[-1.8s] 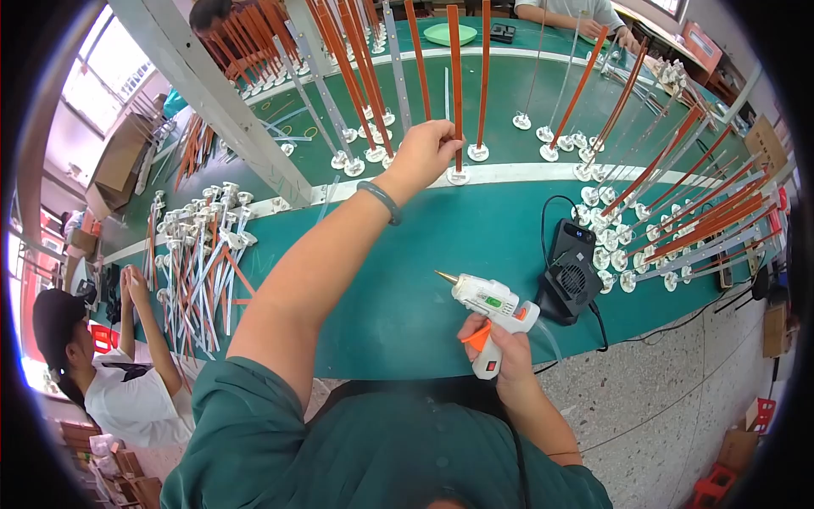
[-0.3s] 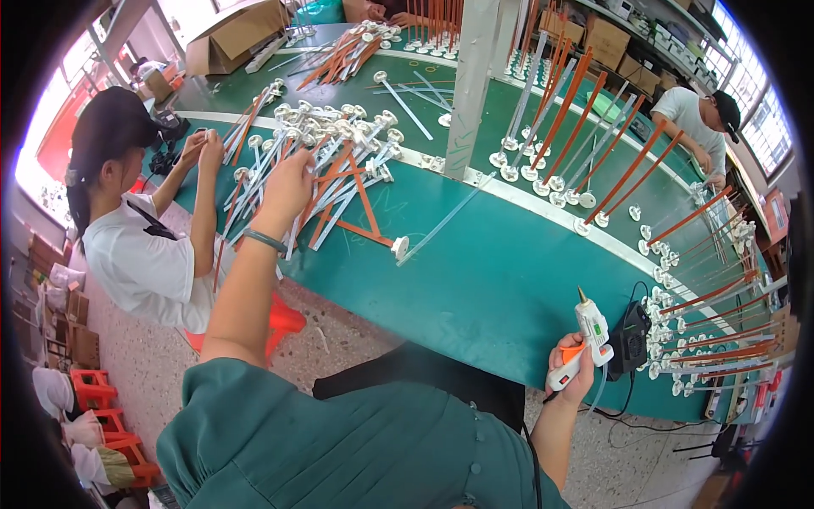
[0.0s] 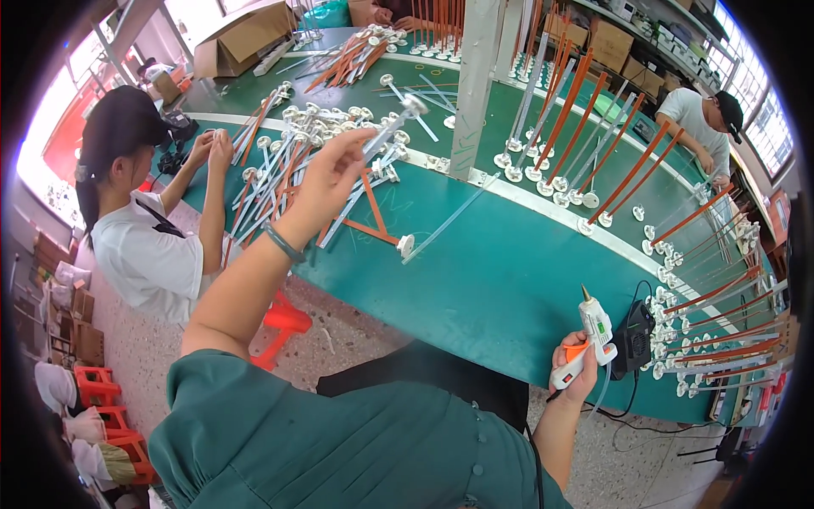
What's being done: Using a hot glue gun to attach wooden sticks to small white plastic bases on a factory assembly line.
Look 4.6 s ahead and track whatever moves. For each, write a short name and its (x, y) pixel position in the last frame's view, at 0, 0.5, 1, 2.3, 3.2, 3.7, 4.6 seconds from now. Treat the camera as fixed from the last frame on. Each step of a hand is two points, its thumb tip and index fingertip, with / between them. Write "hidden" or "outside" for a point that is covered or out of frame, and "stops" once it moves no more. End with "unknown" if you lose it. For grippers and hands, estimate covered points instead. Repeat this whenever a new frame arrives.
white hot glue gun: (594, 336) (592, 335) (574, 333) (555, 324) (551, 321) (585, 327) (587, 328)
orange-backed strip with white base: (375, 143) (482, 244) (562, 204) (550, 203) (570, 213) (560, 159) (605, 168)
left hand: (362, 166)/(375, 139) (486, 260)/(499, 259) (541, 250)/(540, 247) (528, 260)/(532, 260) (527, 268)/(537, 269) (548, 221)/(559, 219) (517, 248)/(532, 223)
right hand: (594, 344)/(581, 332) (592, 345)/(580, 333) (566, 344)/(561, 331) (547, 330)/(543, 322) (541, 326)/(540, 319) (576, 334)/(567, 324) (585, 339)/(573, 330)

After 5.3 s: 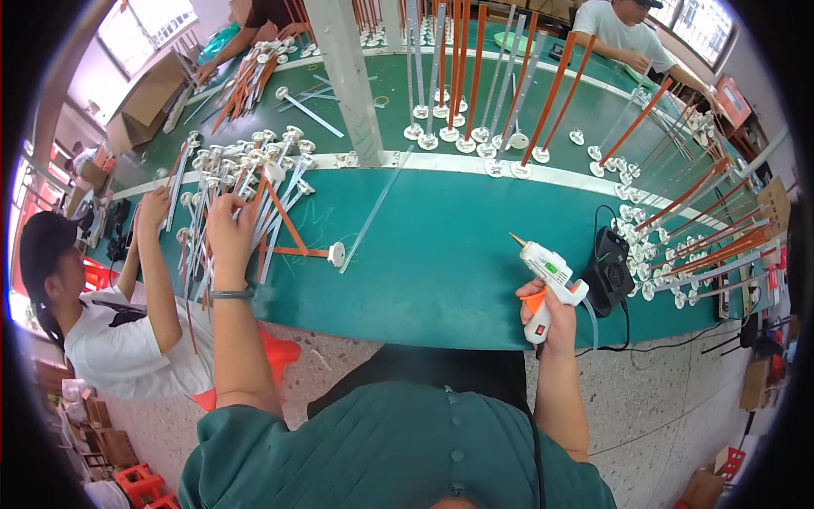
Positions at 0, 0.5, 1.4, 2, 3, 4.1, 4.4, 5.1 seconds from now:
white hot glue gun: (551, 277) (550, 276) (557, 280) (547, 281) (496, 274) (502, 278) (498, 274) (494, 269)
orange-backed strip with white base: (235, 214) (464, 180) (522, 152) (441, 167) (461, 171) (455, 163) (447, 154) (442, 154)
left hand: (247, 206)/(241, 201) (436, 193)/(451, 169) (488, 181)/(490, 190) (443, 224)/(449, 221) (448, 239)/(449, 236) (440, 241)/(434, 235) stops
right hand: (549, 287)/(536, 278) (550, 288)/(536, 278) (557, 295)/(542, 282) (545, 296)/(531, 283) (485, 289)/(484, 278) (495, 290)/(490, 278) (488, 286)/(485, 275) (484, 281)/(483, 272)

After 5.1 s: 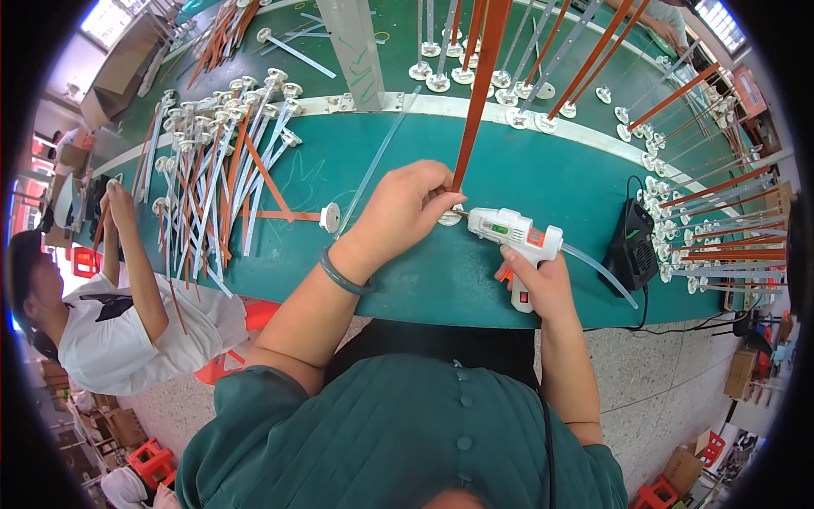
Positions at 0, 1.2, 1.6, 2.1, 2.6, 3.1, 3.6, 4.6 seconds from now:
white hot glue gun: (515, 238) (539, 238) (543, 237) (546, 233) (549, 236) (547, 236) (556, 251) (541, 250)
orange-backed strip with white base: (477, 102) (522, 27) (514, 37) stops
orange-backed strip with white base: hidden hidden hidden hidden (226, 184) (216, 167) (414, 175) (552, 118)
left hand: (458, 199)/(449, 192) (498, 91)/(494, 87) (470, 133)/(468, 99) (373, 296)/(384, 279) (235, 162)/(236, 138) (215, 138)/(253, 116) (467, 183)/(470, 172) (508, 196)/(507, 189)
right hand: (505, 251)/(502, 239) (535, 254)/(522, 238) (540, 252)/(527, 236) (545, 248)/(533, 238) (546, 249)/(535, 235) (546, 249)/(533, 238) (550, 266)/(539, 247) (528, 264)/(532, 245)

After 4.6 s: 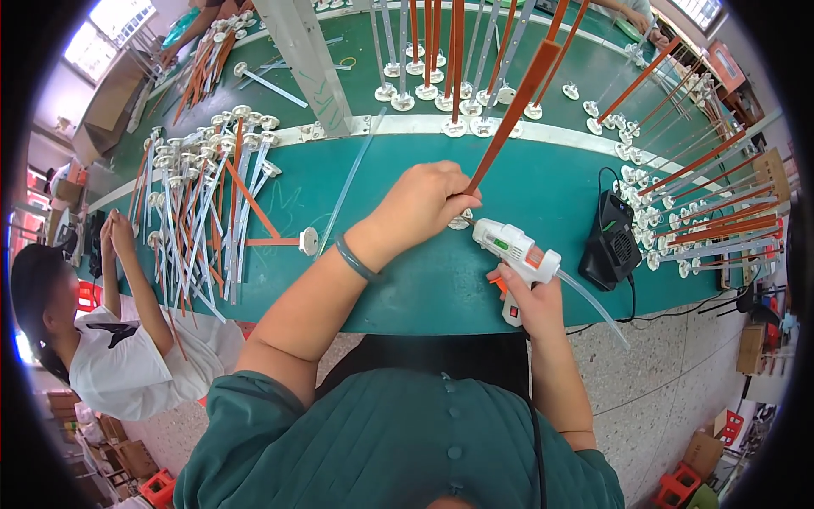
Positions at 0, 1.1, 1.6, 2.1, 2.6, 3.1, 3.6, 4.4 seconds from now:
white hot glue gun: (515, 253) (524, 253) (521, 259) (516, 255) (519, 254) (535, 257) (539, 256) (559, 250)
orange-backed strip with white base: (509, 121) (476, 118) (477, 120) (485, 142) (496, 133) outside (429, 17) (402, 62)
left hand: (473, 204)/(472, 198) (458, 206)/(465, 202) (458, 215)/(469, 212) (460, 217)/(471, 215) (460, 217)/(471, 213) (411, 104)/(419, 96) (414, 102)/(418, 88) (231, 166)/(237, 158)
right hand: (503, 269)/(507, 249) (516, 266)/(510, 251) (513, 273)/(509, 254) (505, 270)/(504, 255) (508, 270)/(506, 254) (531, 271)/(523, 251) (534, 271)/(524, 250) (556, 264)/(543, 253)

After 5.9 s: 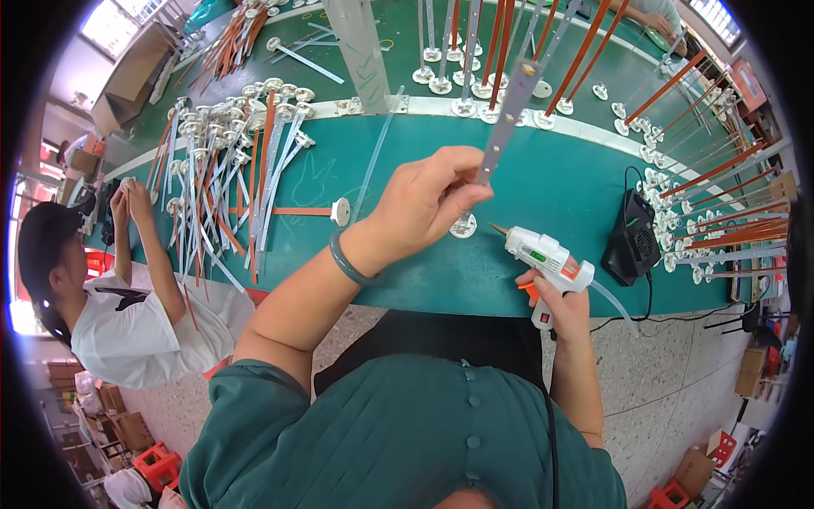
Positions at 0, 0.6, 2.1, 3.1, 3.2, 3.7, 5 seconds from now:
white hot glue gun: (547, 260) (525, 262) (530, 259) (536, 252) (544, 258) (551, 251) hidden
orange-backed strip with white base: (499, 134) (505, 141) (504, 135) (508, 150) (434, 97) (431, 33) (429, 23)
left hand: (482, 190)/(485, 168) (478, 216)/(478, 209) (477, 207)/(494, 202) (469, 212)/(487, 205) (451, 176)/(467, 171) (436, 75)/(445, 69) (467, 148)/(453, 142)
right hand: (537, 279)/(539, 249) (513, 283)/(522, 267) (518, 278)/(524, 251) (526, 270)/(522, 255) (540, 272)/(531, 256) (550, 268)/(537, 250) unknown

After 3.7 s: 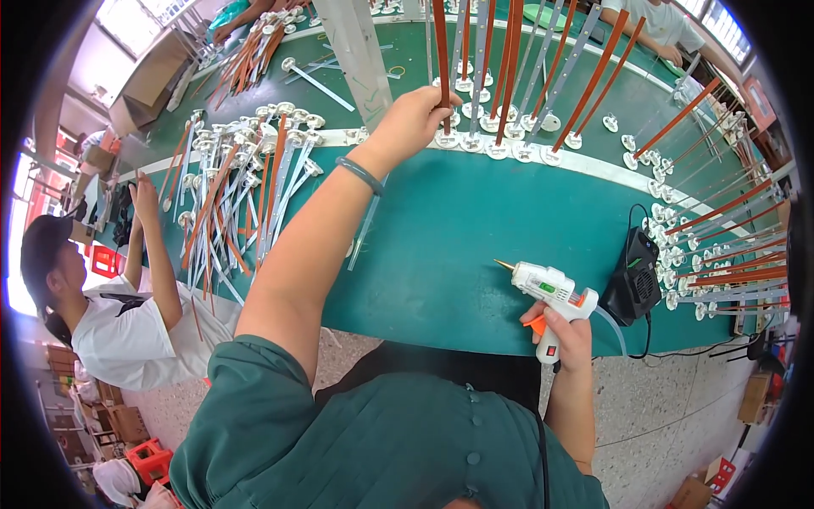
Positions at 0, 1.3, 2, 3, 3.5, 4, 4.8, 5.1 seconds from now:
white hot glue gun: (551, 291) hidden (557, 294) (562, 291) (564, 291) (567, 292) (575, 284) (576, 284)
left hand: (446, 108)/(455, 101) (475, 184)/(461, 177) (445, 118)/(439, 112) (434, 177)/(435, 169) (430, 133)/(422, 135) (69, 414)/(78, 421) (214, 200)/(205, 195) (235, 144)/(235, 130)

